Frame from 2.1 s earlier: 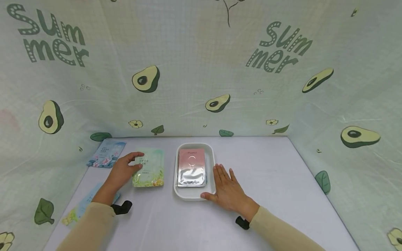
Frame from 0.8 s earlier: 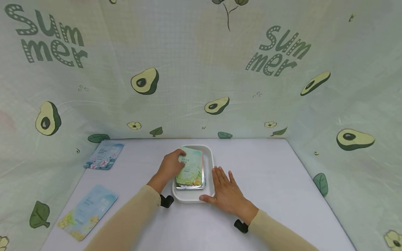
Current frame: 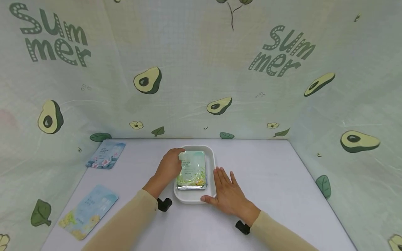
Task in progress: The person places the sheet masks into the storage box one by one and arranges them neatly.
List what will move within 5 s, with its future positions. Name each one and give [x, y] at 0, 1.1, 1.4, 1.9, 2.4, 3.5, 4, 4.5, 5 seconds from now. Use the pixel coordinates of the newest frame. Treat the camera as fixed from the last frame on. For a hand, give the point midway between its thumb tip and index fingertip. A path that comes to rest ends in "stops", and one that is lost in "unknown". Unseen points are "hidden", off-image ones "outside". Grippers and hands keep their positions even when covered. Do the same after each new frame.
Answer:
blue sheet mask packet with pink flowers: [107, 155] [107, 155] [111, 156] [138, 164] [148, 176] [146, 177] [145, 177] [142, 174] [143, 173]
left hand: [181, 157] [109, 167] [120, 168] [146, 177] [151, 191] [144, 175] [141, 175] [135, 168] [135, 165]

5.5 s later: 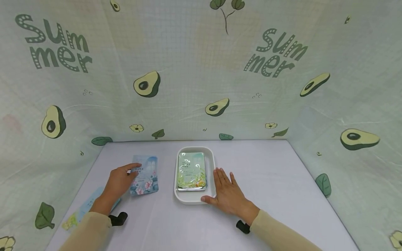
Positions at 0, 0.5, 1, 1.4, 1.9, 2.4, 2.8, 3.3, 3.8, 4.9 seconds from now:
blue sheet mask packet with pink flowers: [144, 175] [146, 166] [180, 163] [191, 168] stops
light blue sheet mask packet with yellow flowers: [90, 212] [90, 212] [90, 212] [90, 212] [90, 212] [90, 212] [90, 212] [95, 211] [120, 197] [130, 189]
left hand: [137, 171] [136, 161] [173, 157] [186, 162] [186, 163] [181, 160] [153, 172] [84, 222] [120, 205] [129, 186]

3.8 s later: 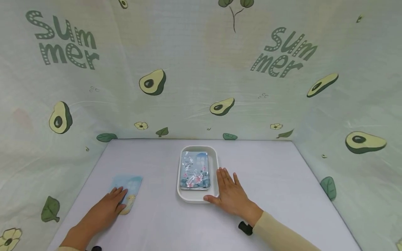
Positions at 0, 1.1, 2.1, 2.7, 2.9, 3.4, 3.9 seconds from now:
light blue sheet mask packet with yellow flowers: [124, 194] [135, 186] [132, 170] [130, 171] [130, 171] [133, 168] [142, 164]
left hand: [124, 202] [134, 183] [126, 168] [122, 171] [121, 170] [124, 167] [134, 161]

